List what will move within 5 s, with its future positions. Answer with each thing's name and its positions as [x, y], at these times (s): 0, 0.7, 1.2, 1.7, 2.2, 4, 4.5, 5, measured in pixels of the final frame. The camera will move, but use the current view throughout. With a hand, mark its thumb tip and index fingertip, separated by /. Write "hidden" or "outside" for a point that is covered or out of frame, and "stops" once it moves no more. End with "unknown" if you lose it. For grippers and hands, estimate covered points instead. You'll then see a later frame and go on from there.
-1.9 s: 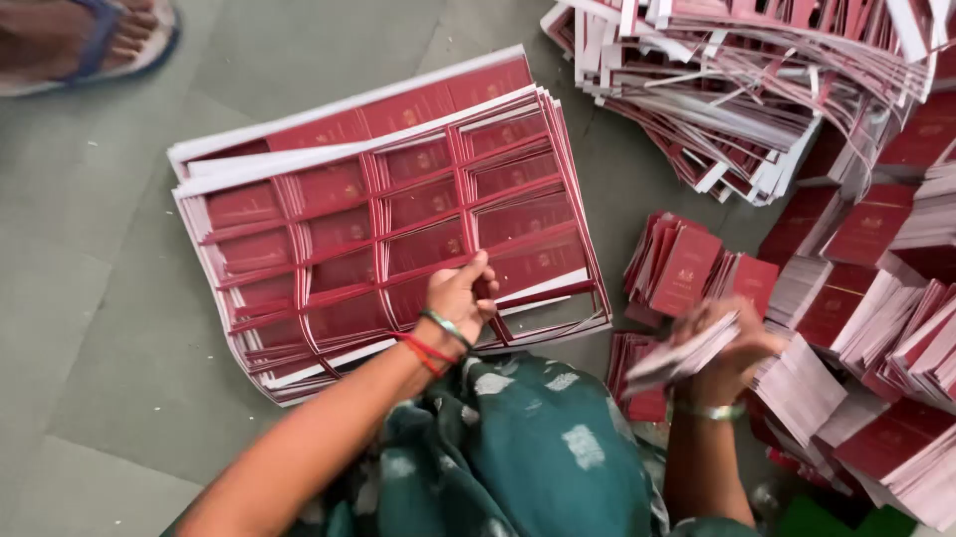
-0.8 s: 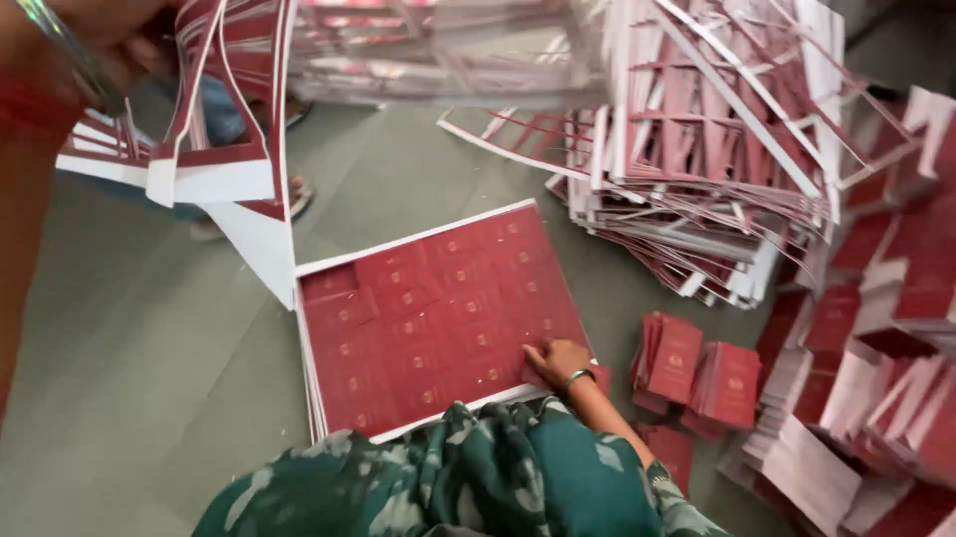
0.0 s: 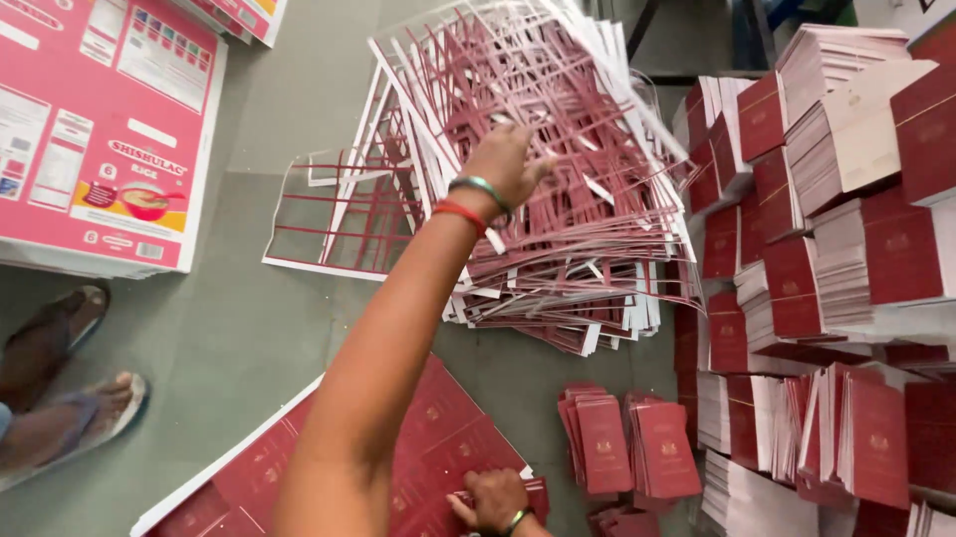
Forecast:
bundle of red-and-white cut-out paper frames: [535, 127] [300, 300] stops
bundle of small red cards: [535, 498] [476, 460] [451, 518] outside outside hidden outside hidden
left hand: [549, 166]/[531, 141] [418, 484]/[399, 418] [415, 502]/[431, 445] outside/[456, 493] outside/[566, 520] outside outside outside
right hand: [451, 499]/[476, 494] [468, 408]/[472, 429] [480, 479]/[501, 444] outside/[519, 524] outside unknown

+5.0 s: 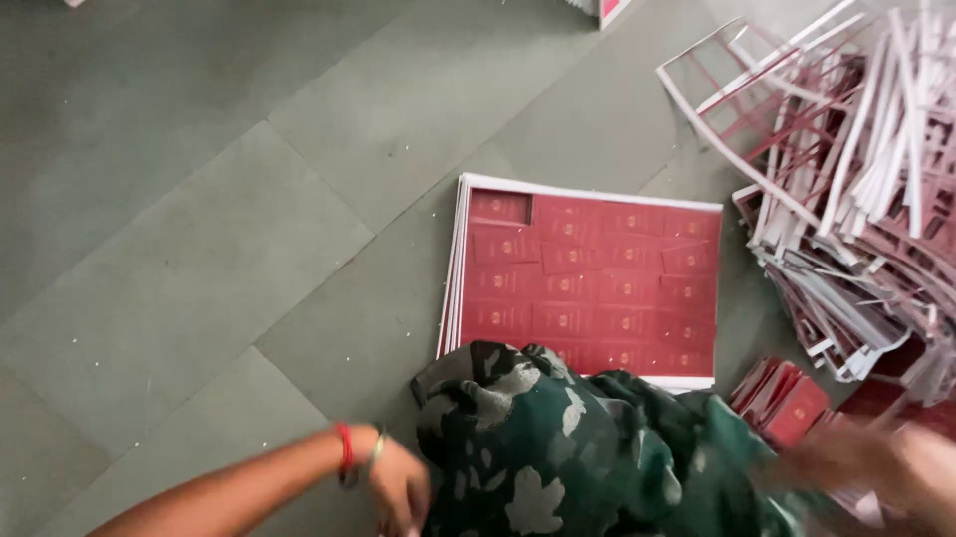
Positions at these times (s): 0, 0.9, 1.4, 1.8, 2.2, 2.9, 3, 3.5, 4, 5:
stack of large red printed sheets: [586, 283] [572, 246] [576, 261] [579, 260] [579, 259] [575, 268] [571, 264] [582, 246] stops
bundle of small red cards: hidden hidden hidden hidden hidden hidden hidden hidden [540, 210] [486, 257]
left hand: [407, 515]/[408, 517] [447, 231]/[425, 208] [460, 239]/[440, 204] [465, 233]/[442, 197] [450, 216]/[425, 196] [447, 197]/[431, 184] [457, 200]/[432, 182] [479, 226]/[460, 177] [480, 226]/[474, 189] [470, 237]/[481, 232]

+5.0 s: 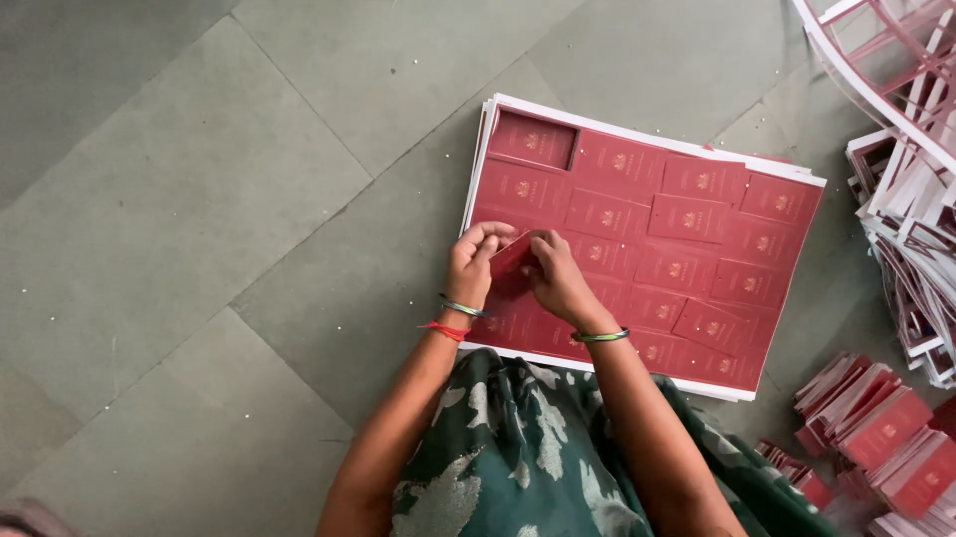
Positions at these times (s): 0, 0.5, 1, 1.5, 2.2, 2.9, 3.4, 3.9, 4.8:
bundle of small red cards: [512, 261] [541, 284] [550, 224] [540, 205] [547, 214] [544, 219] [521, 180] [514, 189] [592, 199]
left hand: [495, 237]/[509, 231] [545, 280]/[559, 265] [479, 198]/[479, 176] [465, 163]/[464, 153] [487, 146]/[482, 165] [506, 150]/[495, 186] [492, 152]/[496, 182] [497, 152]/[502, 174] [489, 148]/[494, 179]
right hand: [530, 268]/[531, 251] [530, 279]/[535, 266] [568, 230]/[560, 217] [551, 187]/[558, 199] [557, 197]/[555, 202] [551, 202]/[556, 212] [527, 192]/[544, 162] [530, 203]/[528, 174] [600, 186]/[603, 187]

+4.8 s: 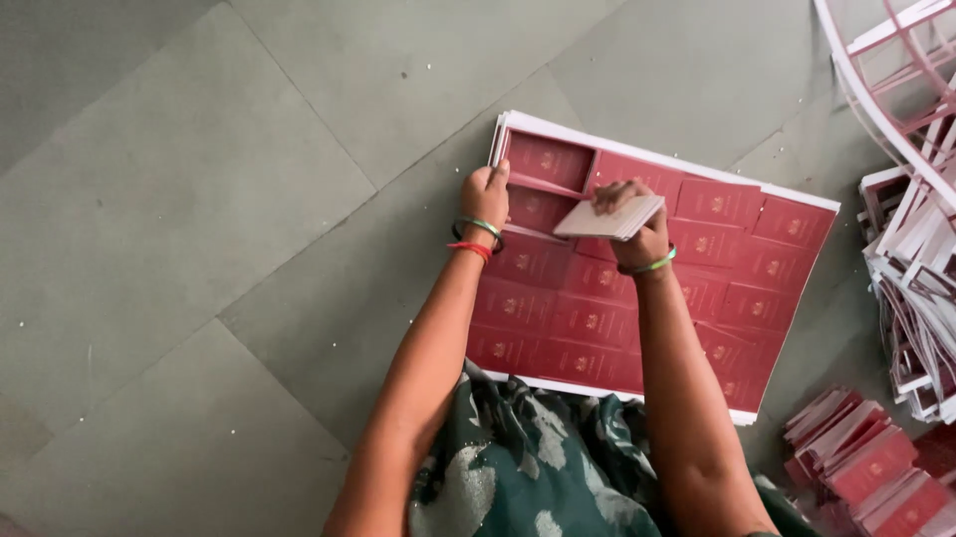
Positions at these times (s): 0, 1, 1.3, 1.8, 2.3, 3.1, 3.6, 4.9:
stack of large red printed sheets: [645, 268] [648, 262] [627, 279] [613, 299] [631, 282] [632, 281] [625, 286] [638, 252]
bundle of small red cards: [608, 218] [521, 239] [510, 261] [661, 344] [500, 397] [495, 395] [501, 399] [509, 252]
left hand: [503, 154]/[505, 185] [474, 209]/[489, 204] [470, 207]/[481, 204] [480, 257]/[465, 202] [482, 216]/[491, 214] [482, 225]/[470, 225] [490, 219]/[480, 241] [488, 203]/[494, 233]
right hand: [617, 205]/[620, 207] [532, 229]/[540, 219] [517, 231]/[521, 229] [671, 310]/[673, 317] [495, 404]/[498, 393] [472, 363]/[487, 380] [479, 361]/[482, 365] [495, 240]/[531, 236]

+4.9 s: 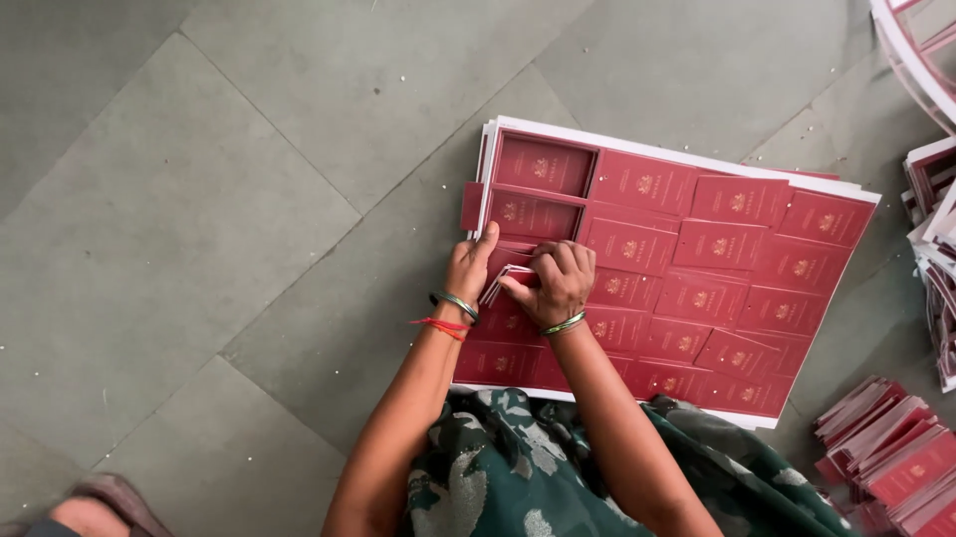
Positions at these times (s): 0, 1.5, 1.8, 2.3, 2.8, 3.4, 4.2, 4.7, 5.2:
stack of large red printed sheets: [657, 273] [652, 272] [654, 267] [658, 276] [652, 273] [652, 270] [664, 262] [642, 252] [644, 262]
bundle of small red cards: [512, 283] [574, 265] [617, 295] [506, 332] [493, 323] [496, 336] [562, 297] [556, 314] [489, 368]
left hand: [490, 223]/[499, 252] [490, 222]/[505, 255] [496, 226]/[507, 251] [485, 263]/[479, 289] [479, 265]/[496, 276] [479, 265]/[490, 275] [479, 294]/[470, 289] [472, 313]/[461, 314] [464, 311]/[474, 329]
right hand: [496, 273]/[536, 264] [602, 269]/[584, 254] [583, 295]/[640, 290] [494, 333]/[524, 292] [468, 337]/[505, 298] [474, 349]/[517, 314] [541, 295]/[588, 281] [550, 326]/[565, 293] [471, 396]/[500, 341]

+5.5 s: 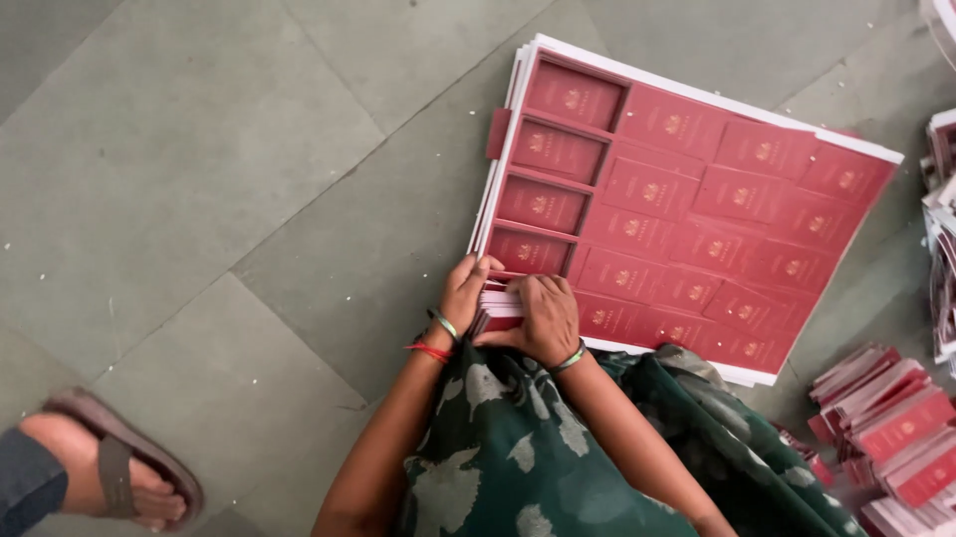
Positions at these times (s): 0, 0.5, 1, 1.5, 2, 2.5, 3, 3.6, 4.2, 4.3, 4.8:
stack of large red printed sheets: [680, 213] [677, 222] [677, 226] [688, 221] [680, 252] [635, 235] [662, 242] [660, 264] [671, 255] [676, 254] [669, 248]
bundle of small red cards: [503, 307] [518, 308] [511, 317] [608, 272] [715, 275] [874, 292] [916, 337] [868, 354] stops
left hand: [484, 261]/[497, 271] [485, 261]/[492, 271] [488, 260]/[492, 268] [487, 261]/[495, 264] [503, 263]/[492, 273] [479, 269]/[471, 276] [491, 266]/[482, 273] [482, 263]/[478, 263] [493, 277]/[486, 272] [491, 275]/[484, 269] [504, 253]/[488, 211]
right hand: [477, 342]/[514, 289] [487, 348]/[509, 278] [487, 349]/[518, 294] [610, 264]/[597, 255] [652, 260]/[711, 246] [773, 259]/[818, 261] [836, 310]/[914, 312] [868, 336]/[882, 352] [594, 98]/[609, 67] [598, 99]/[608, 75] [613, 97]/[616, 70]

